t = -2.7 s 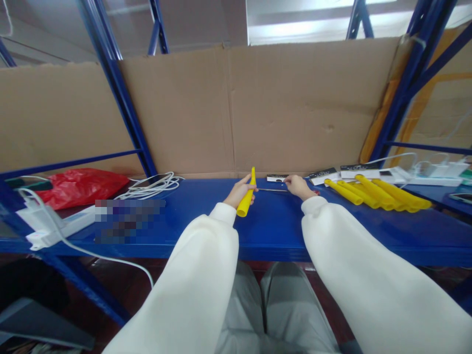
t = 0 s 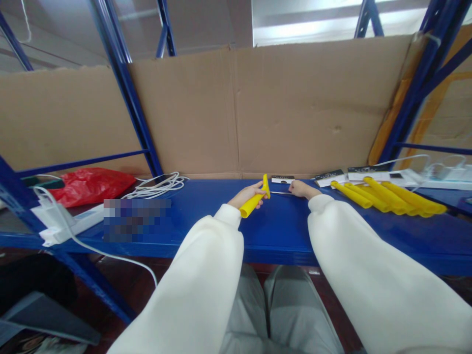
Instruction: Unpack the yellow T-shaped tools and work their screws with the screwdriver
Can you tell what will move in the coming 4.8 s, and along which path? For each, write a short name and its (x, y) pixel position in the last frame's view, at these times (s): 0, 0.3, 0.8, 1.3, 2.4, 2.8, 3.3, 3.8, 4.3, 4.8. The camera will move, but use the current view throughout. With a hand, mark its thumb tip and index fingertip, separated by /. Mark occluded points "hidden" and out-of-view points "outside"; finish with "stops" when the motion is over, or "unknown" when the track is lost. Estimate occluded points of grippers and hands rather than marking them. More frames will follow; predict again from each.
red-handled screwdriver: (289, 193) (289, 193) (289, 193) (289, 193) (289, 193) (289, 193) (297, 192) (294, 184) stops
left hand: (266, 193)/(268, 181) (267, 194)/(268, 181) (266, 194)/(269, 183) (267, 193)/(269, 183) (267, 188)/(268, 174) (256, 188)/(252, 178) stops
right hand: (286, 191)/(288, 193) (275, 179)/(278, 183) (269, 182)/(271, 184) (267, 182)/(272, 184) (267, 178)/(268, 184) (296, 194)/(298, 191) (300, 194)/(301, 194) (299, 187)/(298, 187) stops

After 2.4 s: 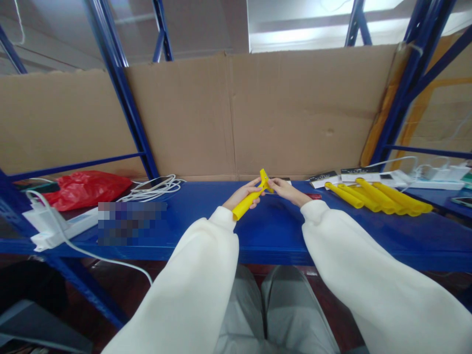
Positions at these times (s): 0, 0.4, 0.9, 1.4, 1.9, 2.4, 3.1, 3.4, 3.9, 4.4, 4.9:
yellow T-shaped tool: (252, 198) (246, 199) stops
red-handled screwdriver: (311, 197) (311, 197) (292, 193) (289, 185) stops
left hand: (263, 189)/(263, 176) (252, 190)/(248, 180) (253, 190)/(247, 180) (251, 192)/(246, 180) stops
right hand: (263, 180)/(264, 186) (292, 195)/(293, 193) (296, 195)/(297, 195) (294, 189)/(293, 188) (293, 189)/(292, 189) (294, 190)/(293, 189) (293, 189)/(293, 188) (294, 189)/(293, 189) (293, 189)/(293, 188) (291, 190)/(291, 190) (290, 187)/(291, 188)

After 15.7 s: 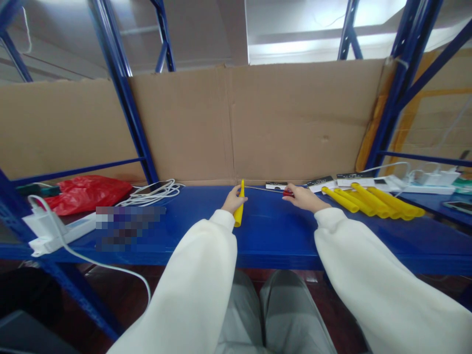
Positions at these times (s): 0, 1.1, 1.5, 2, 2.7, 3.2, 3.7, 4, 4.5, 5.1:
yellow T-shaped tool: (240, 205) (242, 204) (245, 202) stops
red-handled screwdriver: (280, 192) (282, 193) (287, 195) (289, 197) (296, 198) (305, 203) stops
black and white cardboard sleeve: (277, 186) (277, 186) (277, 186) (277, 186) (277, 186) (277, 186) (277, 186) (277, 186) (265, 177) (255, 185)
left hand: (247, 199)/(242, 185) (249, 201)/(244, 185) (250, 202)/(244, 188) (253, 202)/(248, 190) (253, 203)/(248, 190) (251, 199)/(245, 188) (248, 199)/(246, 188) (248, 199)/(246, 189) (249, 191)/(244, 184) (247, 186)/(240, 181)
right hand: (284, 196)/(284, 193) (287, 196)/(288, 196) (291, 197)/(292, 197) (293, 199)/(294, 199) (300, 199)/(299, 198) (276, 190)/(277, 190) (276, 188)/(280, 188) (276, 188)/(280, 188) (267, 180)/(266, 178) (264, 190)/(263, 187)

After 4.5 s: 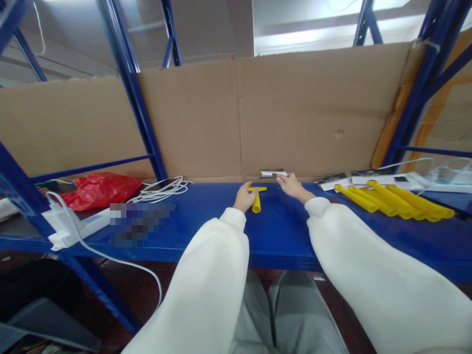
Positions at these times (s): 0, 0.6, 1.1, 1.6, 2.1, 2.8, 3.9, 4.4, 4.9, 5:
yellow T-shaped tool: (257, 199) (256, 200) (256, 198) (257, 195) (246, 183) (232, 182) (258, 193) (272, 199) (271, 204) (275, 203)
black and white cardboard sleeve: (274, 174) (264, 182) (270, 177) (271, 176) (270, 178) (261, 181) (258, 183) (260, 182) (264, 180) (266, 179)
left hand: (257, 188)/(252, 181) (256, 183)/(248, 178) (261, 201)/(253, 194) (258, 195)/(254, 202) (246, 182)/(248, 184) (241, 181)/(241, 179) unknown
right hand: (276, 177)/(275, 174) (273, 187)/(272, 184) (280, 181)/(282, 180) (280, 181)/(283, 180) (279, 182)/(283, 181) (270, 183)/(277, 184) (268, 186)/(273, 186) (271, 185)/(276, 184) (272, 183)/(279, 183) (274, 182)/(281, 182)

